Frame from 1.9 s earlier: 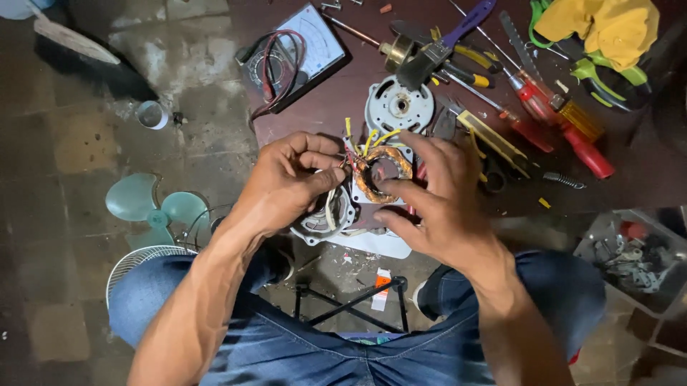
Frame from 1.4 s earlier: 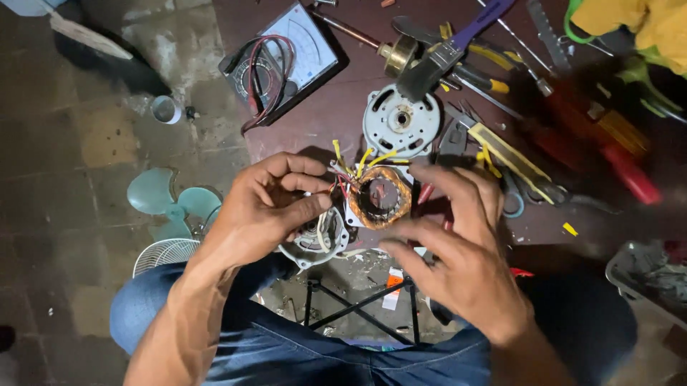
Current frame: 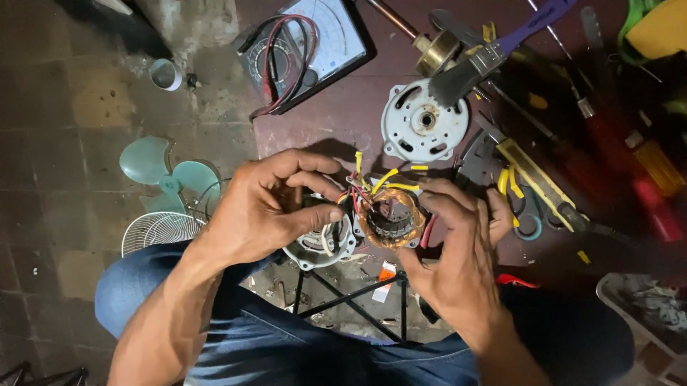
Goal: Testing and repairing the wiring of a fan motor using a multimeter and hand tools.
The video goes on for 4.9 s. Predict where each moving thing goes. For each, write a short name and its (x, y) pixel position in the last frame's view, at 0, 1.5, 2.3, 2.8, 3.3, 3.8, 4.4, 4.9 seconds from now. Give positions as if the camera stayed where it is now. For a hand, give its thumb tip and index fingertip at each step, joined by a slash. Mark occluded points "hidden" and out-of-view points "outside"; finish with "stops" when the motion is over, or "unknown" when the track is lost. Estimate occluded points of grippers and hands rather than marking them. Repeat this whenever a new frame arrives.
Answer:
right hand: (397, 239)/(429, 201) (403, 232)/(421, 213) (399, 234)/(414, 225) (403, 233)/(420, 223) (407, 229)/(424, 212) (407, 232)/(428, 206) (379, 254)/(433, 177) (359, 253)/(404, 218)

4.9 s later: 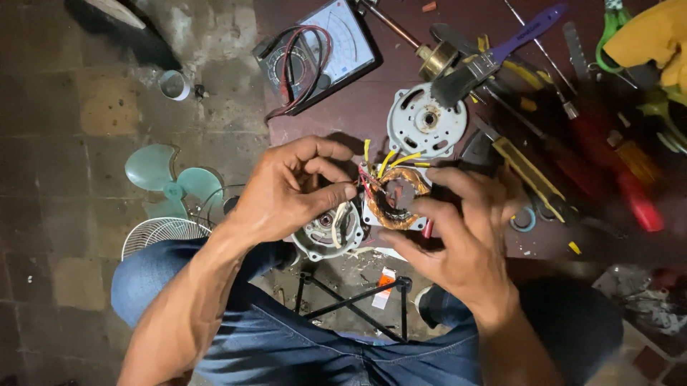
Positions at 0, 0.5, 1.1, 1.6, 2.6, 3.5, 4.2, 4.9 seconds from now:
copper-wound motor stator: (397, 197) (389, 213) (391, 224) stops
left hand: (355, 194)/(355, 159) (348, 204)/(346, 172) (351, 221)/(348, 176) (349, 213)/(350, 172) (278, 231)/(274, 211) (308, 232)/(301, 221) (270, 227)/(264, 213) (234, 214)/(224, 208)
right hand: (369, 238)/(412, 203) (395, 229)/(397, 232) (383, 242)/(397, 228) (382, 249)/(407, 213) (369, 283)/(380, 276) (363, 274)/(369, 266) (329, 291)/(340, 287) (329, 244)/(329, 238)

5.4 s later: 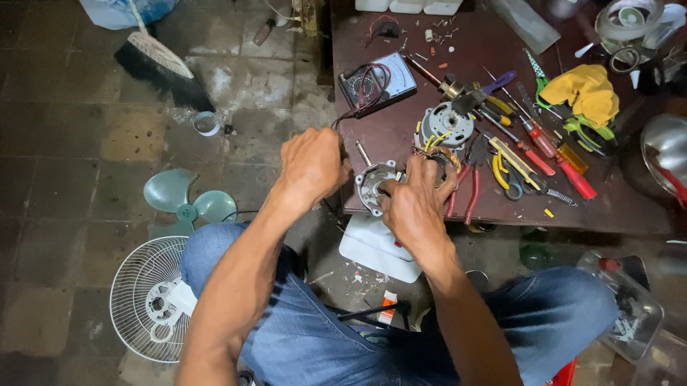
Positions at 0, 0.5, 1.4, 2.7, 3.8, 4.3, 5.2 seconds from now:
rotor with steel shaft: (451, 88) (451, 88) hidden (451, 89) (496, 10) (461, 131) (457, 153)
left hand: (341, 167)/(330, 167) (345, 164)/(335, 170) (401, 160)/(406, 151) (387, 115)/(391, 115) (380, 105)/(383, 104) (386, 96)/(387, 97) (415, 98)/(417, 92)
right hand: (387, 204)/(388, 195) (389, 196)/(389, 194) (414, 150)/(414, 146) (454, 95)/(465, 89) outside/(504, 17) (463, 141)/(467, 126) (453, 157)/(464, 137)

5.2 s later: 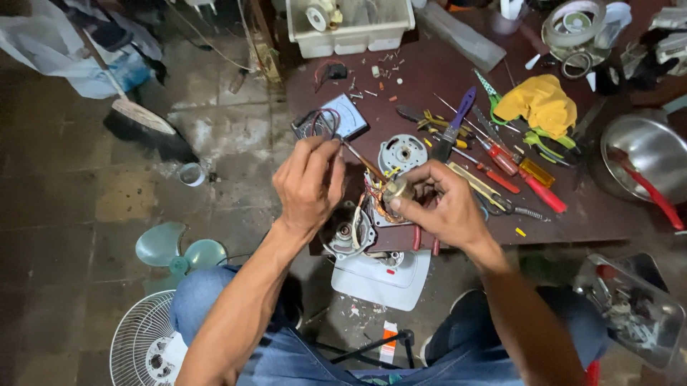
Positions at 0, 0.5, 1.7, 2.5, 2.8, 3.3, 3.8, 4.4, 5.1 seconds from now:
rotor with steel shaft: (398, 193) (402, 198) (405, 205) (395, 207) (395, 205) (420, 121) (407, 113) (423, 94) (419, 99)
left hand: (339, 151)/(339, 145) (344, 158)/(345, 158) (348, 195)/(338, 152) (376, 214)/(368, 155) (371, 217)/(359, 139) (302, 149)/(289, 126) (298, 143)/(289, 126) (304, 146)/(296, 130) (322, 155)/(311, 160)
right hand: (392, 199)/(402, 177) (402, 206)/(408, 180) (405, 220)/(408, 189) (394, 228)/(400, 195) (395, 224)/(401, 192) (420, 121)/(425, 115) (402, 120)/(414, 104) (410, 107)/(427, 85) (473, 154)/(480, 162)

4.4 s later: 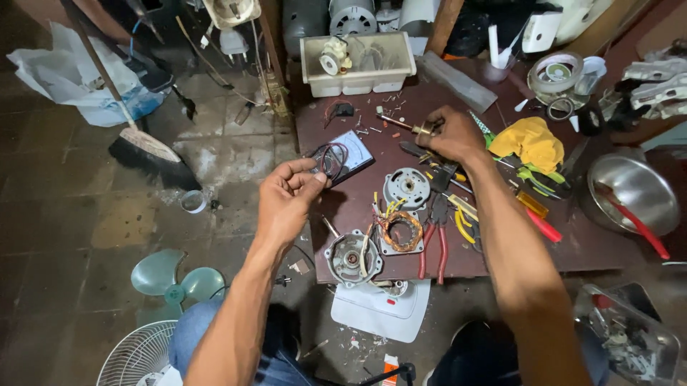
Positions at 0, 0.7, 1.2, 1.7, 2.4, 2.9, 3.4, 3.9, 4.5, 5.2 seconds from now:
yellow utility knife: (463, 205) (463, 205) (463, 205) (463, 205) (463, 205) (463, 205) (463, 205) (463, 205) (479, 211) (483, 231)
left hand: (322, 177)/(313, 163) (337, 187)/(326, 191) (377, 263)/(366, 199) (375, 244)/(372, 207) (375, 243)/(370, 208) (375, 245)/(371, 212) (374, 247)/(371, 213) (376, 249)/(374, 215) (391, 244)/(378, 240) (394, 260)/(389, 246)
right hand: (415, 143)/(430, 123) (477, 187)/(483, 195) (422, 260)/(436, 215) (404, 253)/(407, 241) (404, 245)/(400, 244) (408, 247)/(412, 248) (405, 245)/(403, 236) (405, 249)/(400, 243) (503, 202)/(503, 197) (494, 246)/(479, 222)

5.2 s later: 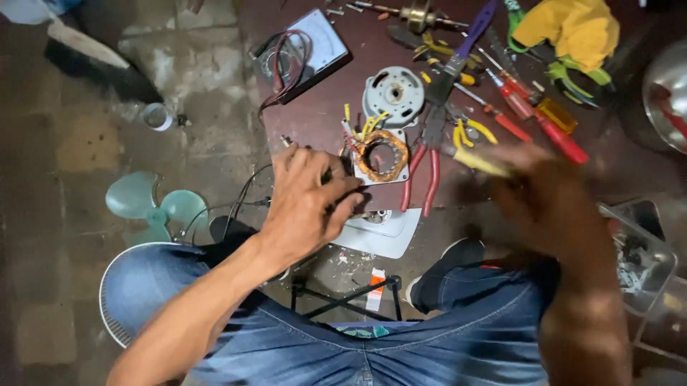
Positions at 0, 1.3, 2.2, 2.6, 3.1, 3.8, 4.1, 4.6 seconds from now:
yellow utility knife: (483, 164) (421, 199) (421, 197) (423, 196) (474, 137) (491, 127) stops
left hand: (365, 199)/(360, 181) (368, 205)/(365, 178) (369, 207)/(367, 179) (366, 198)/(352, 177) (326, 172)/(314, 145) (351, 191)/(324, 110) (349, 175)/(329, 111) (344, 135)/(341, 112)
right hand: (496, 182)/(480, 149) (430, 210)/(429, 194) (432, 204)/(430, 190) (434, 207)/(432, 192) (468, 157)/(480, 143) (399, 194)/(414, 129) (388, 194)/(409, 124) (388, 187)/(403, 123)

